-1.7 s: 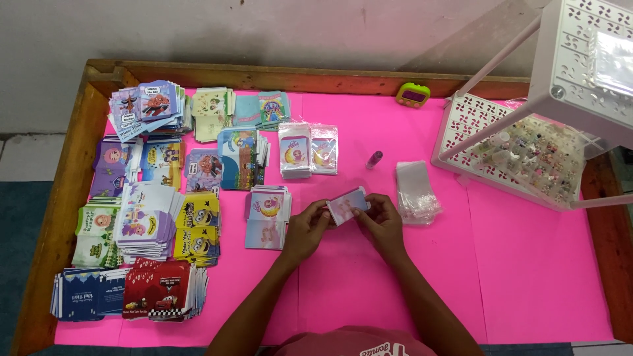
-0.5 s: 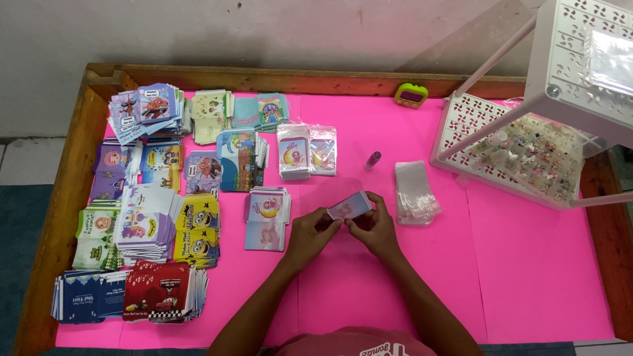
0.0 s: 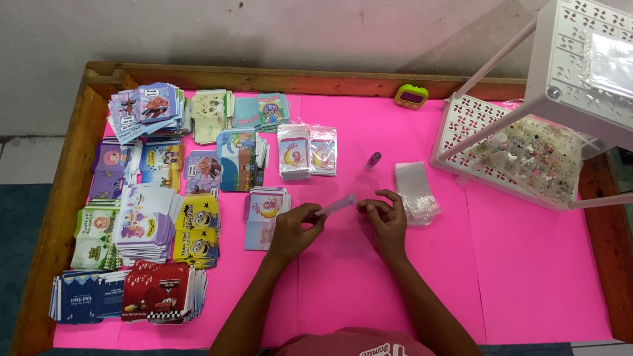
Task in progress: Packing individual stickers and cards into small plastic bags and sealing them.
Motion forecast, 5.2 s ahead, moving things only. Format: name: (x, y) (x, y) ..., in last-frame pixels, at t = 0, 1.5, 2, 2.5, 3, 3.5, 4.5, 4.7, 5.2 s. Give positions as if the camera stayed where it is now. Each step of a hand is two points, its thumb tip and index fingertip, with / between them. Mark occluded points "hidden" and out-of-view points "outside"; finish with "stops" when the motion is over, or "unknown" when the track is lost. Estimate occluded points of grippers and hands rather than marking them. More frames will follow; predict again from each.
folded moon-print envelope: (336, 206) (347, 235) (341, 233) (332, 210) (351, 204) (353, 205) (346, 228) (343, 235) (334, 224)
left hand: (325, 216)/(323, 214) (340, 218)/(343, 214) (334, 213)/(335, 213) (313, 198)/(316, 197) (338, 209)/(337, 205) (339, 215)/(341, 211) (337, 219)/(338, 212) (341, 214)/(339, 211) (325, 204)/(325, 206)
right hand: (369, 207)/(377, 193) (347, 219)/(346, 219) (347, 221)/(346, 221) (347, 215)/(348, 205) (343, 216)/(352, 207) (349, 217)/(358, 208) (350, 213)/(348, 208) (341, 219)/(340, 215) (344, 219)/(343, 216)

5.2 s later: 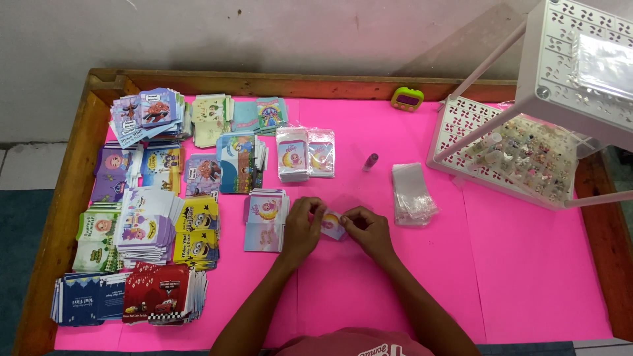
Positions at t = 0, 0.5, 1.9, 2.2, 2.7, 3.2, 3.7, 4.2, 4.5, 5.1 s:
folded moon-print envelope: (332, 225) (333, 216) (359, 219) (352, 212) (348, 218) (353, 213) (360, 210) (361, 207) (352, 214) (345, 220)
small clear plastic bag: hidden hidden hidden (333, 210) (311, 207) (319, 208) (320, 203) (309, 202) (310, 200) (313, 197)
left hand: (324, 205)/(323, 207) (322, 211)/(321, 197) (350, 236)/(349, 222) (342, 222)/(339, 206) (311, 201)/(310, 194) (308, 201)/(311, 196) (315, 204)/(306, 189) (314, 204)/(307, 192) (317, 201)/(310, 188) (325, 206)/(320, 192)
right hand: (343, 220)/(342, 218) (350, 216)/(348, 214) (378, 201)/(380, 199) (339, 223)/(339, 220) (347, 218)/(356, 206) (353, 212)/(359, 203) (369, 210)/(374, 201) (369, 208)/(374, 199) (360, 213)/(365, 204) (351, 217)/(360, 201)

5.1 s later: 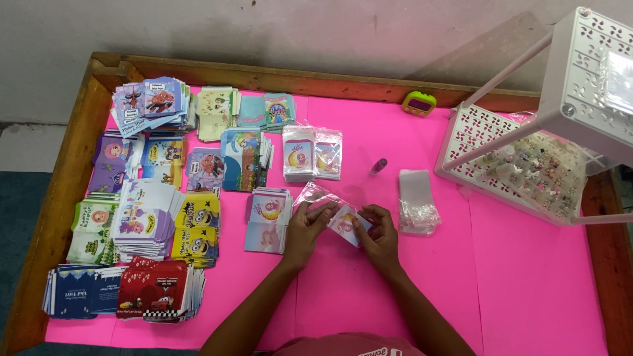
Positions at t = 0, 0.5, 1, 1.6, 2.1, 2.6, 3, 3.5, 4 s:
folded moon-print envelope: (349, 224) (345, 215) (340, 213) (349, 213) stops
small clear plastic bag: (318, 200) (327, 204) (336, 207) (349, 213) stops
left hand: (331, 210)/(325, 194) (334, 213)/(319, 190) (343, 219)/(328, 196) (334, 215)/(329, 202) (336, 218)/(329, 202) (333, 214)/(328, 204) (330, 212)/(327, 206) (328, 212)/(327, 211) (323, 209)/(326, 206)

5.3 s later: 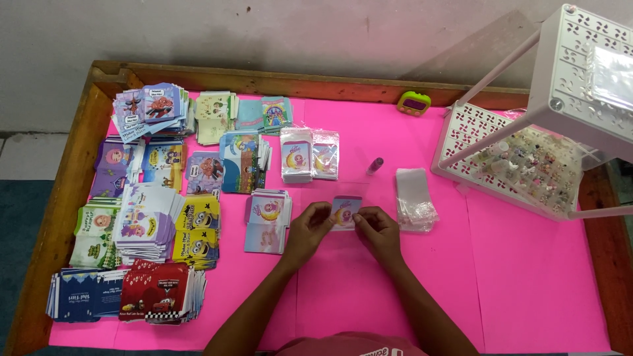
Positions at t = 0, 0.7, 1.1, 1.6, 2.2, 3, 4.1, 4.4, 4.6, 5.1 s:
folded moon-print envelope: (345, 214) (344, 218) (348, 231) (343, 214) (344, 201) (324, 158) stops
small clear plastic bag: (346, 209) (345, 213) (349, 227) (344, 209) (345, 196) (324, 154) stops
left hand: (338, 217)/(334, 207) (334, 218)/(332, 214) (338, 224)/(339, 219) (327, 212)/(329, 208) (325, 213)/(322, 202) (337, 224)/(337, 217) (336, 224)/(338, 217) (337, 224)/(338, 217) (337, 225)/(339, 218) (303, 208)/(303, 204)
right hand: (356, 219)/(356, 214) (361, 214)/(360, 204) (356, 215)/(360, 210) (352, 216)/(355, 212) (349, 214)/(358, 205) (326, 177)/(336, 167) (325, 179)/(329, 166) (328, 180)/(334, 163) (327, 182)/(337, 163) (334, 226)/(336, 212)

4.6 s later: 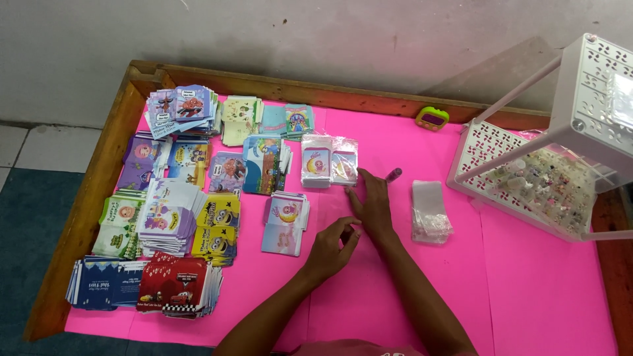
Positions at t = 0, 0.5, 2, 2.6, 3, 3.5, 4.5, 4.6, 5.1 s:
unfolded moon-print envelope card: (283, 225) (283, 225) (287, 215) (353, 247) (348, 223) (354, 228) stops
purple glue stick: (393, 175) (393, 175) (393, 175) (393, 175) (393, 175) (393, 175) (372, 261) (367, 268) (370, 267)
left hand: (358, 230)/(360, 224) (325, 211)/(325, 208) (315, 210)/(314, 209) (348, 223)/(346, 218) (363, 237)/(359, 218) (357, 242)/(365, 227) stops
right hand: (347, 188)/(358, 170) (352, 232)/(355, 218) (354, 229)/(357, 218) (368, 224)/(366, 220) (372, 220)/(379, 218) (388, 184)/(416, 166) (367, 261)/(369, 253) (361, 267)/(363, 260) (364, 266)/(365, 259)

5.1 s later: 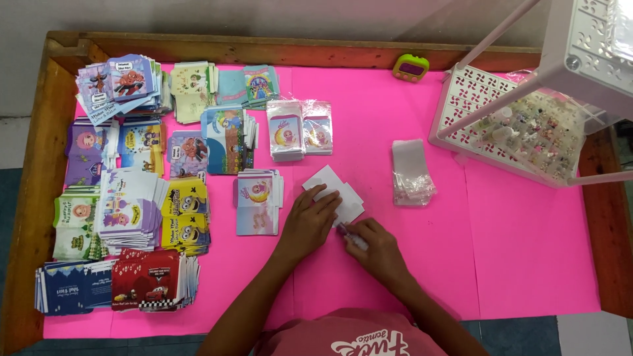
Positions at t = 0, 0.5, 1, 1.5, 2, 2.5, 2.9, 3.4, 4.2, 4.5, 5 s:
purple glue stick: (352, 236) (355, 200) (354, 198) (352, 236) (355, 234) (357, 201) (353, 195) (347, 238) (353, 197) (360, 204) (365, 215)
right hand: (345, 238)/(345, 230) (350, 201)/(352, 193) (349, 198)/(349, 190) (343, 238)/(345, 230) (346, 237)/(348, 228) (347, 204)/(352, 195) (343, 195)/(348, 187) (341, 240)/(342, 234) (345, 200)/(351, 191) (352, 205)/(357, 197) (359, 219)/(361, 210)

